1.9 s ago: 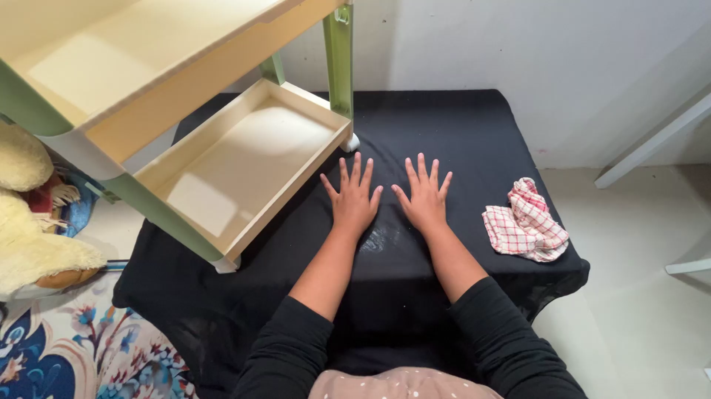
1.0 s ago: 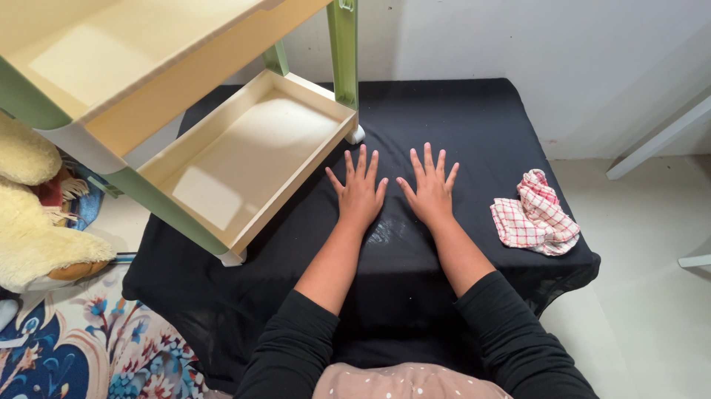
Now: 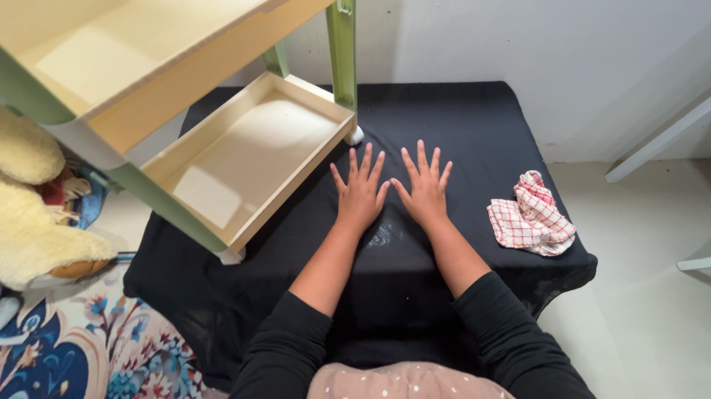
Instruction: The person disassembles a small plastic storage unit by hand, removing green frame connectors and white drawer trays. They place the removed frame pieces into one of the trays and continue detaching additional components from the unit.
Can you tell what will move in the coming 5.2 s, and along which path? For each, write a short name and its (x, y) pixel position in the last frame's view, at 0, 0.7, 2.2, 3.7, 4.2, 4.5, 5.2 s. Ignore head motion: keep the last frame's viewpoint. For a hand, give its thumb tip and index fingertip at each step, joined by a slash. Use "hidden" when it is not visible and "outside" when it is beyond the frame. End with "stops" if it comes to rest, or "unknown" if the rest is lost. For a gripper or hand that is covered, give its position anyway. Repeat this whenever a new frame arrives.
green and cream storage cart: (233, 131) (233, 131) (363, 91) (405, 130) (422, 143) (418, 149) (429, 148)
cream tray with green handles: hidden hidden hidden (139, 127) (174, 129) (180, 129) (180, 134)
green L-shaped frame connector: hidden hidden hidden (260, 115) (285, 116) stops
green L-shaped frame connector: hidden hidden hidden (245, 32) (253, 34) (258, 35) (270, 38)
left hand: (388, 184)/(382, 153) (203, 165)/(192, 115) (240, 175)/(192, 130) (360, 187)/(330, 138) (367, 185)/(343, 162) (360, 184)/(336, 167) (361, 175)/(347, 171)
right hand: (393, 182)/(404, 150) (201, 258)/(213, 197) (350, 237)/(317, 179) (440, 174)/(432, 139) (464, 185)/(452, 154) (455, 196)/(448, 166) (383, 219)/(378, 169)

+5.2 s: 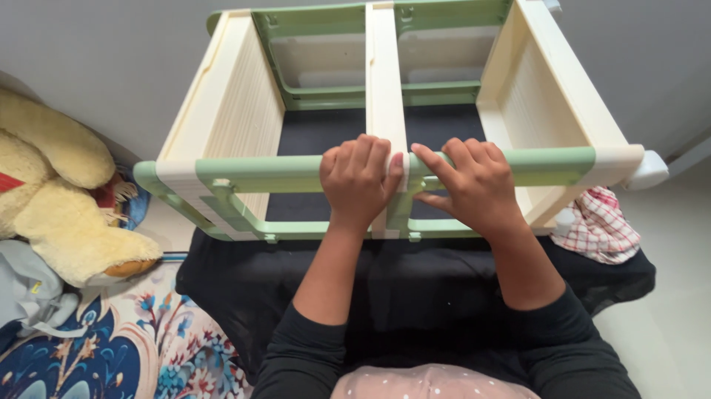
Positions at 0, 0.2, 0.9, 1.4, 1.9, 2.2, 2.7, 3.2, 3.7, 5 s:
green and cream storage cart: (467, 122) (467, 121) (462, 118) (468, 120) (464, 120) (476, 119) (486, 112) (486, 115) (476, 123) (462, 108)
cream tray with green handles: (228, 116) (225, 116) (220, 121) (227, 113) (215, 120) (198, 147) (179, 144) (182, 154) (213, 137) (203, 121)
green L-shaped frame connector: (322, 99) (322, 96) (319, 98) (324, 100) (316, 101) (314, 111) (309, 129) (312, 122) (315, 115) (299, 79)
left hand: (398, 150)/(384, 147) (394, 152)/(383, 150) (388, 159)/(379, 151) (381, 207)/(349, 192) (383, 216)/(366, 216) (386, 212)/(359, 222) (373, 203)/(352, 219) (367, 210)/(350, 228) (383, 226)/(367, 239) (346, 216)/(305, 207)
right hand: (419, 196)/(415, 144) (409, 191)/(426, 149) (415, 188)/(431, 153) (423, 205)/(456, 186) (391, 218)/(406, 213) (392, 210)/(415, 209) (400, 201)/(423, 202) (402, 208)/(425, 204) (407, 234)/(428, 233) (403, 220)/(392, 175)

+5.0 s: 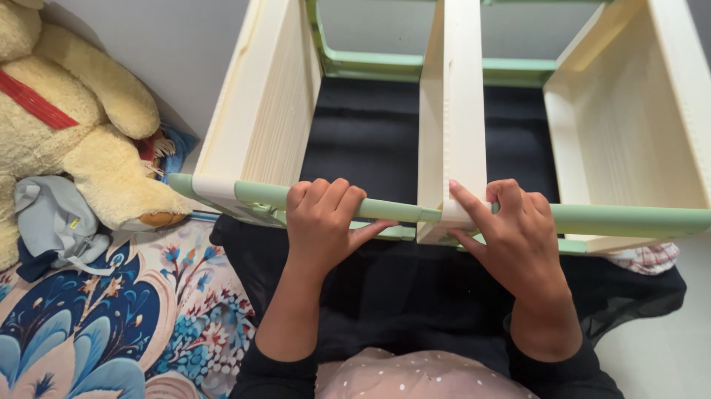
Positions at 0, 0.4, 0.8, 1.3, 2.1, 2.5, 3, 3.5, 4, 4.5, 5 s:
green and cream storage cart: (544, 122) (533, 137) (517, 155) (527, 162) (560, 190) (572, 173) (566, 166) (574, 172) (581, 162) (556, 142) (539, 139)
cream tray with green handles: (267, 100) (245, 122) (210, 154) (215, 154) (161, 210) (160, 187) (179, 192) (148, 194) (144, 170) (152, 139) (163, 130)
green L-shaped frame connector: (372, 67) hidden hidden hidden hidden outside outside outside outside outside outside
green L-shaped frame connector: (396, 14) (396, 14) (396, 14) (396, 14) (396, 14) (295, 54) (294, 71) (269, 86) (262, 68) (263, 46) (270, 62)
left hand: (395, 219)/(355, 203) (382, 244)/(341, 237) (368, 263)/(340, 261) (359, 260)/(346, 251) (356, 210)/(341, 198) (441, 114)/(387, 38) (425, 125)/(373, 57) (388, 148)/(326, 74) (379, 143)/(329, 58) (394, 13)/(379, 11) (399, 12)/outside
right hand: (452, 230)/(453, 183) (438, 245)/(458, 233) (425, 263)/(433, 261) (423, 265)/(429, 257) (454, 240)/(469, 237) (423, 158)/(468, 65) (442, 136)/(472, 76) (478, 139)/(507, 80) (455, 140)/(503, 62) outside (426, 0)/outside

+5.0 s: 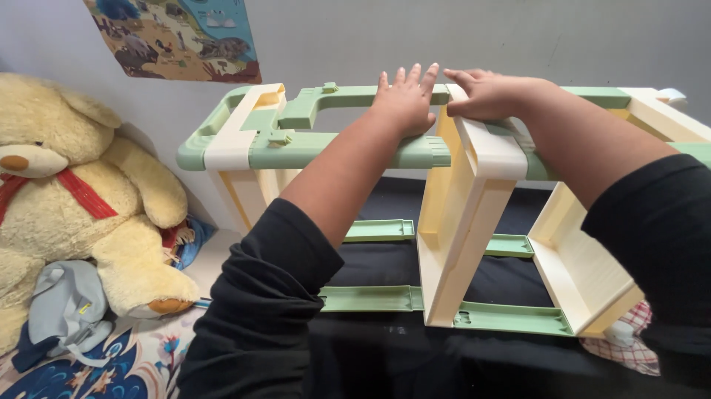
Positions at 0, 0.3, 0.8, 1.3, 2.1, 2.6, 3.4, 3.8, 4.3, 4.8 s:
green and cream storage cart: (544, 211) (537, 210) (548, 207) (595, 207) (642, 268) (630, 271) (610, 206) (608, 207) (610, 207) (602, 212)
cream tray with green handles: (253, 188) (255, 185) (260, 206) (257, 204) (245, 204) (262, 208) (304, 185) (297, 186) stops
green L-shaped frame connector: (361, 96) (360, 100) (366, 106) (390, 102) (395, 147) (400, 188) (409, 226) (399, 229) (397, 234) (388, 240)
green L-shaped frame connector: (333, 150) (332, 150) (338, 179) (342, 214) (331, 307) (354, 315) (363, 299) (351, 299) stops
left hand: (430, 118)/(434, 64) (418, 128)/(427, 82) (433, 140)/(436, 85) (466, 155)/(430, 182) (495, 275)/(445, 294) (484, 308)/(445, 319) (452, 298)/(432, 301) (485, 297)/(474, 264) (497, 261)/(508, 213) (468, 274)/(486, 244)
right hand: (449, 112)/(446, 70) (447, 127)/(440, 93) (462, 148)/(454, 119) (502, 174)/(530, 93) (484, 274)/(543, 193) (489, 300)/(540, 243) (486, 291)/(525, 261) (488, 281)/(535, 246) (492, 269)/(511, 218) (492, 264)/(503, 218)

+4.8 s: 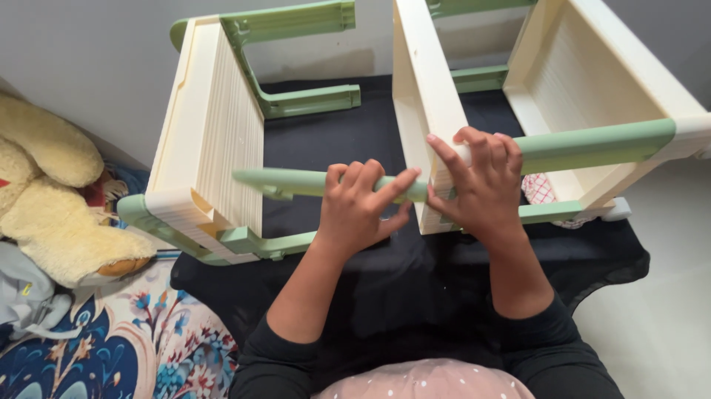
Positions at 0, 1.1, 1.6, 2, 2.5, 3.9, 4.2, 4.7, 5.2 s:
green and cream storage cart: (522, 111) (458, 123) stops
cream tray with green handles: (211, 133) (211, 133) (211, 133) (211, 133) (226, 161) (225, 169) (211, 155) (201, 159) (184, 164)
green L-shaped frame connector: (322, 184) (371, 142) (376, 150) (353, 164) stops
green L-shaped frame connector: (294, 243) (294, 243) (294, 243) (294, 243) (312, 245) (339, 237) (334, 239) (336, 228) (321, 226)
left hand: (405, 199)/(417, 170) (377, 196)/(353, 158) (364, 195)/(363, 179) (239, 257)/(181, 265) (246, 247)/(206, 239) (259, 280)/(252, 269) (245, 274)/(223, 261) (213, 269)/(195, 267) (190, 274)/(170, 271)
right hand: (427, 183)/(431, 138) (383, 177)/(384, 160) (370, 193)/(388, 174) (343, 215)/(344, 205) (344, 246)/(343, 227) (284, 271)/(298, 252) (271, 270)/(281, 243) (256, 243)/(279, 228) (279, 204)/(295, 207)

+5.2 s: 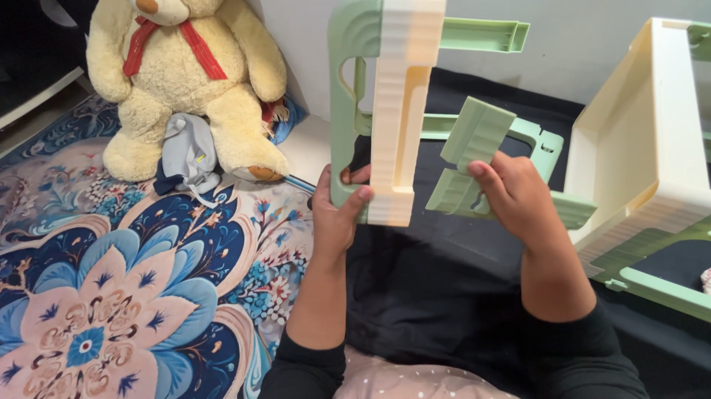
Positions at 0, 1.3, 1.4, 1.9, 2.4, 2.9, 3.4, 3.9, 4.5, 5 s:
cream tray with green handles: (402, 94) (403, 131) (402, 128) (405, 121) (401, 121) (408, 113) (412, 115) (362, 123) (410, 108) (421, 104)
green L-shaped frame connector: (505, 199) (514, 177) (514, 179) (512, 182) (534, 173) (547, 167) stops
left hand: (367, 187)/(349, 177) (385, 252)/(374, 237) (386, 253)/(375, 237) (386, 250)/(376, 235) (386, 250)/(377, 235) (373, 245)/(371, 216) (398, 190)/(388, 166) (286, 172)/(296, 176) (393, 263)/(369, 232) (407, 270)/(385, 234)
right hand: (477, 161)/(475, 173) (537, 152)/(559, 141) (538, 153)/(560, 140) (476, 198)/(521, 158) (507, 186)/(525, 159) (503, 149)/(495, 133) (463, 163)/(444, 130) (452, 163)/(452, 133) (406, 143)/(428, 98) (428, 160)/(474, 94)

